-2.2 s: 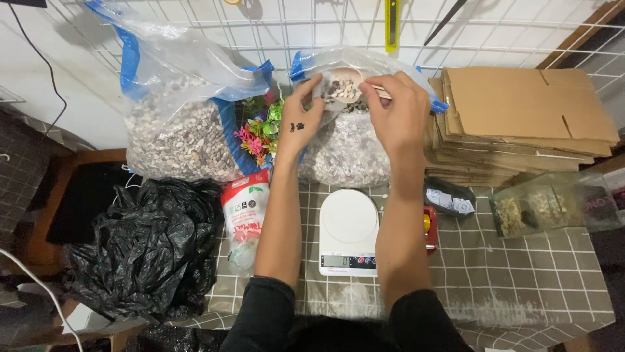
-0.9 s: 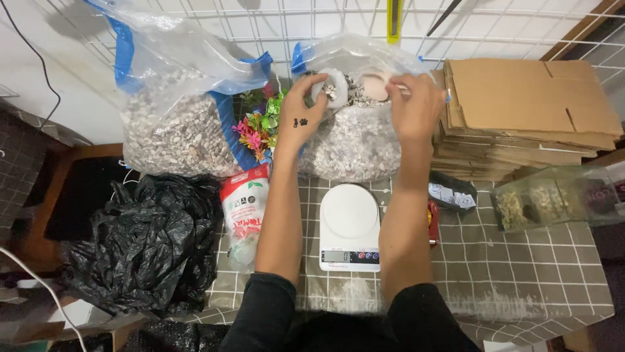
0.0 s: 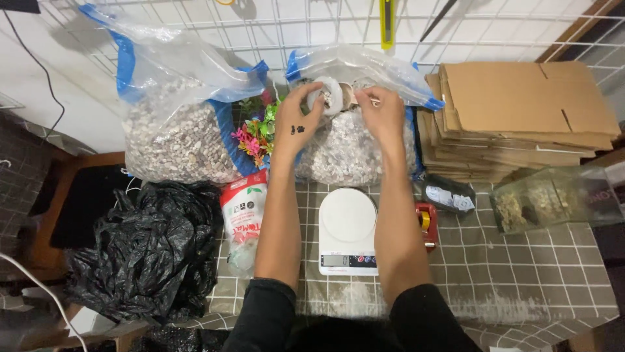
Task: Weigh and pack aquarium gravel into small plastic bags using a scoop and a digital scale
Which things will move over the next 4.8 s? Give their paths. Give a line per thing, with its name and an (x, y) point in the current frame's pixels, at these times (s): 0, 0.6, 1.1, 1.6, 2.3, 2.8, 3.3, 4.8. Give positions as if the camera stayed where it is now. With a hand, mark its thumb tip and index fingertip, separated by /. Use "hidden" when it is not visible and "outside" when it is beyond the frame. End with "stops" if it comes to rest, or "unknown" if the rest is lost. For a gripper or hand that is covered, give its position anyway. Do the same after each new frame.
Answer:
pale pink plastic scoop: (352, 97) (376, 84) (351, 84) (353, 86) (346, 85) (344, 78) (368, 95) (363, 96)
left hand: (320, 94)/(322, 80) (320, 98)/(323, 78) (323, 98)/(322, 74) (323, 98)/(322, 74) (323, 95)/(322, 73) (326, 96)/(324, 74) (302, 96)/(311, 71) (316, 101)/(321, 77)
right hand: (356, 91)/(356, 94) (401, 79)/(396, 79) (367, 76)/(365, 83) (370, 78)/(366, 85) (362, 83)/(361, 82) (352, 82)/(352, 73) (380, 89)/(383, 87) (389, 87)/(380, 96)

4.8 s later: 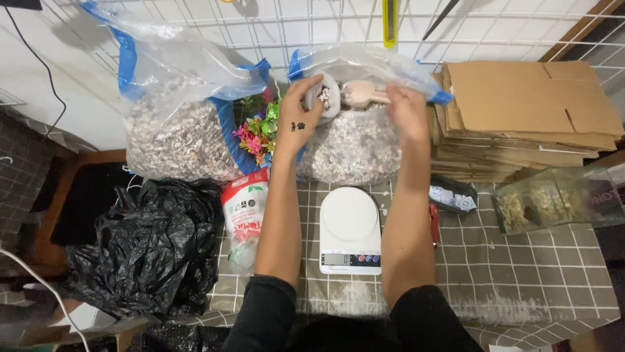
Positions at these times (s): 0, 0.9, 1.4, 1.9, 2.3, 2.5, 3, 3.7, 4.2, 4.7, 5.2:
pale pink plastic scoop: (364, 94) (350, 85) (351, 84) (347, 78) (363, 74) (378, 99) (391, 84) (397, 82) (381, 95) (363, 95) (369, 94)
left hand: (317, 99)/(322, 75) (328, 102)/(326, 69) (331, 102)/(326, 68) (332, 100)/(326, 69) (327, 97)/(321, 67) (323, 95)/(317, 65) (320, 92)/(313, 64) (321, 95)/(316, 64) (320, 95)/(316, 65) (322, 98)/(318, 63) (319, 93)/(318, 65)
right hand: (390, 86)/(381, 94) (368, 78)/(365, 84) (369, 79)/(365, 81) (359, 82)/(361, 71) (382, 73)/(376, 71) (391, 88)/(393, 93) (406, 80)/(407, 78) (419, 75)/(413, 73) (396, 85)/(399, 89) (367, 97)/(374, 101) (371, 105)/(387, 99)

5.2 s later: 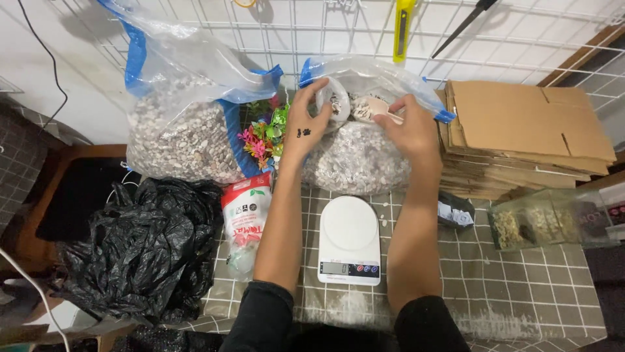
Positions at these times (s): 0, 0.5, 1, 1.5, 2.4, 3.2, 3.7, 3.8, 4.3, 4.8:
pale pink plastic scoop: (375, 109) (387, 96) (365, 98) (360, 95) (354, 89) (384, 109) (374, 109) (374, 107) (397, 97) (367, 94)
right hand: (377, 119)/(392, 114) (397, 107)/(405, 102) (375, 105)/(380, 96) (374, 103)/(374, 92) (372, 100)/(361, 92) (398, 110)/(400, 105) (388, 108)/(381, 106) (392, 108)/(383, 105) (419, 98)/(411, 92) (386, 92)/(380, 89)

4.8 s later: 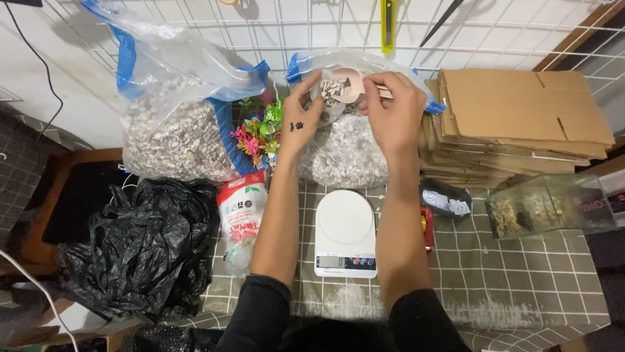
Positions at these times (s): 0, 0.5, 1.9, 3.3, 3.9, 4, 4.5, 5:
pale pink plastic scoop: (353, 85) (341, 78) (359, 103) (349, 72) (362, 101) (359, 104) hidden hidden
small clear plastic bag: (333, 102) (331, 100) (332, 98) (329, 99) (330, 100) (333, 103) (350, 109) (350, 177)
left hand: (319, 97)/(320, 70) (318, 94)/(316, 70) (313, 95)/(330, 82) (320, 98)/(317, 70) (316, 101)/(324, 72) (320, 103)/(328, 74) (325, 104)/(342, 75) (352, 212)/(341, 151)
right hand: (371, 82)/(365, 79) (356, 85)/(348, 79) (371, 95)/(367, 102) (368, 76)/(365, 66) (378, 93)/(381, 85) (363, 91)/(362, 82) (378, 88)/(378, 101) (375, 162)/(378, 177)

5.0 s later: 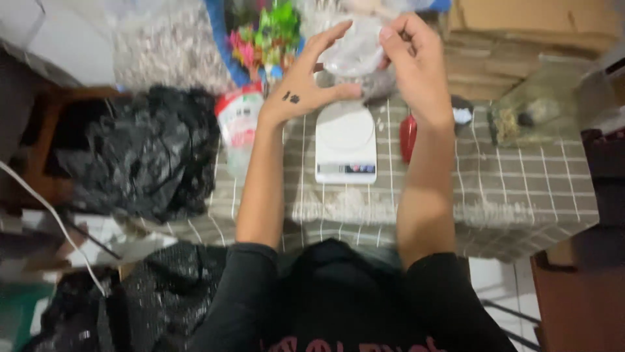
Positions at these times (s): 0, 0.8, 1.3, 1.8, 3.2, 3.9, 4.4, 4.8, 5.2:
pale pink plastic scoop: hidden hidden hidden hidden (406, 82) (395, 107) (392, 108) (390, 108) (380, 95)
small clear plastic bag: (355, 59) (361, 117) (360, 120) (354, 121) (354, 121) (362, 125) (362, 122) (355, 117) (357, 115)
left hand: (357, 90)/(347, 25) (368, 135)/(367, 103) (347, 121)/(362, 92) (332, 55)/(336, 48) (346, 90)/(348, 96) (356, 105)/(348, 117) (364, 111)/(358, 121) (343, 98)/(351, 94) (338, 98)/(348, 93)
right hand: (384, 30)/(386, 47) (383, 95)/(382, 92) (397, 95)/(393, 86) (410, 35)/(406, 36) (441, 65)/(441, 56) (443, 82)/(430, 90) (434, 89)/(424, 94) (433, 89)/(426, 74) (415, 68)/(402, 69)

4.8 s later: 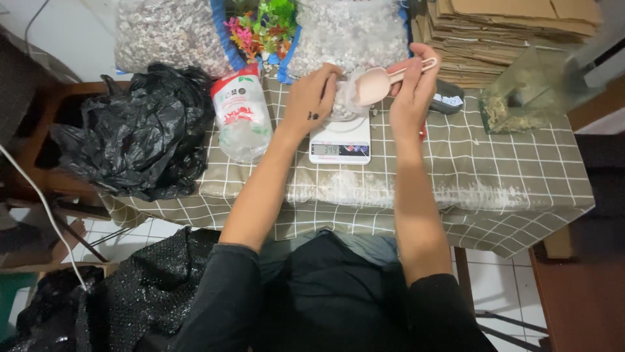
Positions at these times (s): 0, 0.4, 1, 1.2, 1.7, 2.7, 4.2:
pale pink plastic scoop: (378, 84) (369, 76) (385, 83) (388, 80) outside (371, 77) (368, 77)
left hand: (333, 77)/(341, 75) (328, 80)/(338, 74) (340, 84)/(356, 82) (333, 77)/(340, 82) (306, 53)/(312, 47) (335, 79)/(347, 78) (327, 74)/(347, 66)
right hand: (418, 61)/(411, 49) (401, 47)/(389, 51) (424, 65)/(415, 60) (432, 65)/(423, 61) outside (405, 45)/(390, 53) (397, 53)/(390, 60)

